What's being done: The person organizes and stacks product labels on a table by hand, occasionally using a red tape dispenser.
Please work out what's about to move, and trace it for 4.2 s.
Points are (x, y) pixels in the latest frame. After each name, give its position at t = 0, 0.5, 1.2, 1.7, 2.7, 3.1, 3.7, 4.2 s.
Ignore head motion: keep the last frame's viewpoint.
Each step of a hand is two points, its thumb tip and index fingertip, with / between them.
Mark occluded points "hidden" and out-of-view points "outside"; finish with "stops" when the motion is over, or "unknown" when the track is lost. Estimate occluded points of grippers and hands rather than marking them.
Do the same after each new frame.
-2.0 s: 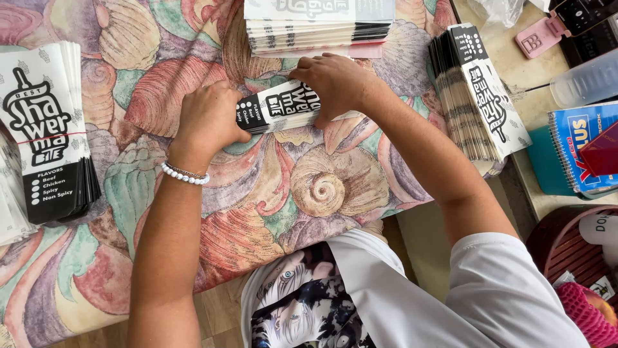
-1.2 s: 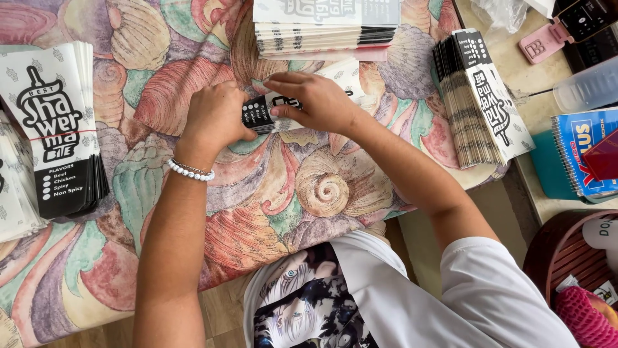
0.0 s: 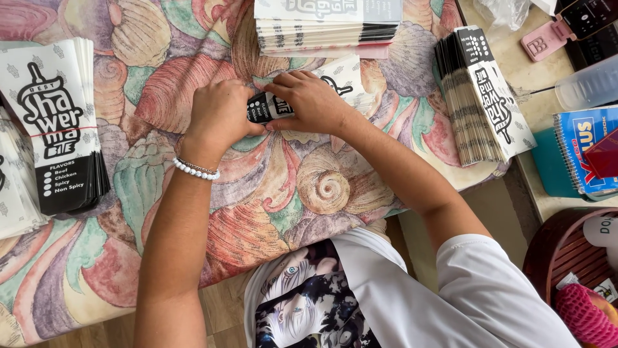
left hand: (266, 133)/(250, 104) (275, 108)/(270, 79) (274, 118)/(267, 85) (274, 121)/(262, 82) (273, 119)/(273, 94) (275, 120)/(265, 88) (277, 128)/(266, 91) (272, 135)/(260, 101)
right hand: (264, 131)/(266, 88) (266, 126)/(266, 87) (281, 109)/(273, 75) (306, 117)/(303, 67) (356, 105)/(341, 104) (352, 109)/(347, 109) (332, 124)/(334, 110) (326, 125)/(286, 61)

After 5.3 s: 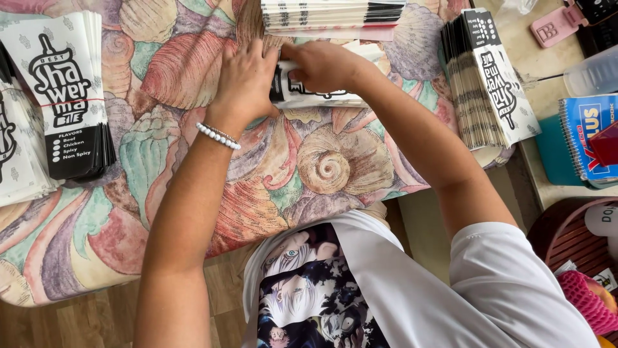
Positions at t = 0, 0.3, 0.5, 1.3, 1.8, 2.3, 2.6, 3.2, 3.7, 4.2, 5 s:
thick stack of folded black-and-white shawarma labels: (319, 82) (310, 41) (299, 37) (309, 37) (316, 44) (319, 42) (317, 43) (319, 33) (283, 58) (303, 69) (302, 68)
left hand: (277, 118)/(272, 57) (293, 30)/outside (321, 39)/(289, 27) (309, 69)/(266, 6) (273, 45)/(269, 6) (273, 28)/(285, 5) (271, 38)/(294, 15) (321, 64)/(289, 63) (331, 109)/(314, 95) (268, 108)/(261, 56) (260, 96)/(257, 61)
right hand: (295, 76)/(292, 67) outside (315, 26)/outside (347, 46)/(317, 5) (367, 20)/outside (355, 11)/(320, 5) (362, 53)/(327, 5) (326, 62)/(327, 34) (316, 49)/(303, 49) (322, 52)/(305, 43) (317, 96)/(290, 34)

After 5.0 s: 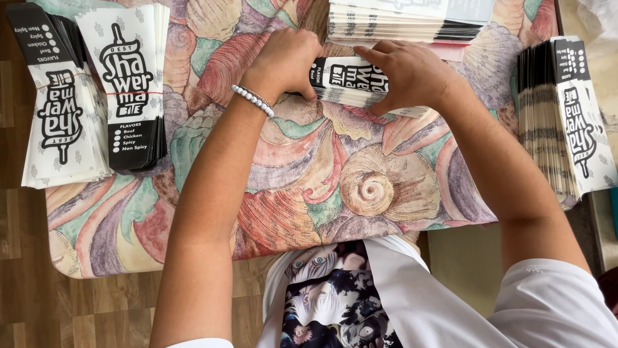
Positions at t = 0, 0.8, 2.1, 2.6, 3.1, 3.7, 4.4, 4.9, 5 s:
left hand: (311, 105)/(313, 68) (316, 105)/(336, 40) (326, 89)/(330, 54) (321, 92)/(311, 79) (320, 96)/(329, 72) (308, 105)/(319, 60) (312, 106)/(318, 71) (314, 110)/(317, 65) (316, 110)/(317, 63)
right hand: (371, 115)/(354, 46) (338, 103)/(337, 58) (382, 116)/(386, 54) (402, 119)/(409, 55) (413, 127)/(414, 57) (391, 122)/(406, 23) (376, 117)/(367, 54) stops

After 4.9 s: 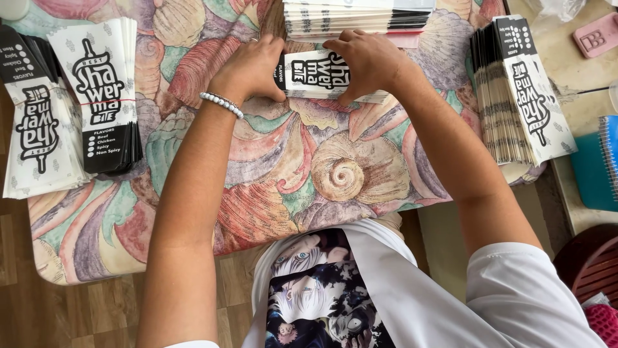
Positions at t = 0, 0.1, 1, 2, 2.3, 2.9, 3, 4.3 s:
thick stack of folded black-and-white shawarma labels: (321, 75) (321, 73) (316, 70) (312, 74) (296, 72) (310, 69) (312, 69) (284, 22)
thin bunch of black-and-white shawarma labels: hidden hidden hidden (527, 73) (505, 57) (341, 156) (337, 164) (337, 164)
left hand: (282, 103)/(281, 59) (285, 102)/(281, 57) (273, 106)/(269, 68) (287, 102)/(273, 47) (272, 130)/(258, 98) (281, 104)/(272, 42) (281, 103)/(269, 66) (295, 38)/(270, 43)
right hand: (341, 105)/(324, 42) (341, 105)/(324, 44) (359, 74)/outside (521, 94)/(530, 110) (516, 80)/(524, 82) (340, 145)/(339, 114) (338, 111)/(335, 79) (302, 44)/(294, 18)

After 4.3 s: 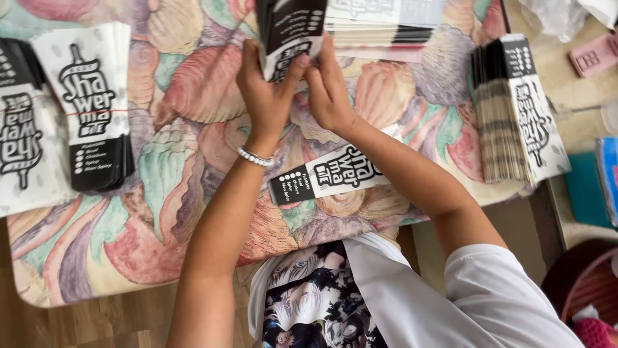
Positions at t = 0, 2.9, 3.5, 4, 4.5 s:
thick stack of folded black-and-white shawarma labels: (292, 39) (190, 53) (172, 56) (182, 85) (182, 85)
red tape dispenser: hidden (519, 45) (156, 11) (182, 27) (175, 37)
left hand: (304, 56)/(276, 59) (214, 45)/(186, 44) (234, 35)/(104, 21) (140, 40)/(96, 30) (219, 86)/(160, 61)
right hand: (309, 60)/(301, 34) (522, 70)/(561, 10) (208, 29)/outside (223, 38)/(223, 16) unknown

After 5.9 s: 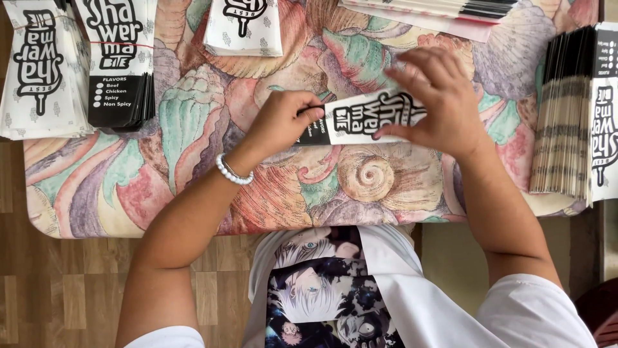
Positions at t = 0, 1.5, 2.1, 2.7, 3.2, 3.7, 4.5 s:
thin bunch of black-and-white shawarma labels: (362, 118) hidden (360, 119) (371, 115) (360, 140) (362, 119) (363, 128)
single shawarma label with white back: hidden (382, 91) (451, 70) (481, 35) hidden hidden hidden
folded black-and-white shawarma label: hidden hidden hidden hidden hidden (600, 98) (368, 112)
left hand: (323, 113)/(322, 120) (314, 90)/(297, 81) (313, 123)/(303, 84) (315, 117)/(315, 113) (338, 165)/(358, 100) (341, 152)/(353, 112) (317, 98)/(320, 90)
right hand: (371, 135)/(382, 75) (439, 70)/(449, 53) (510, 46)/(524, 25) (534, 29)/(534, 33) (501, 137)/(521, 64) (599, 141)/(594, 160) (419, 115)/(433, 57)

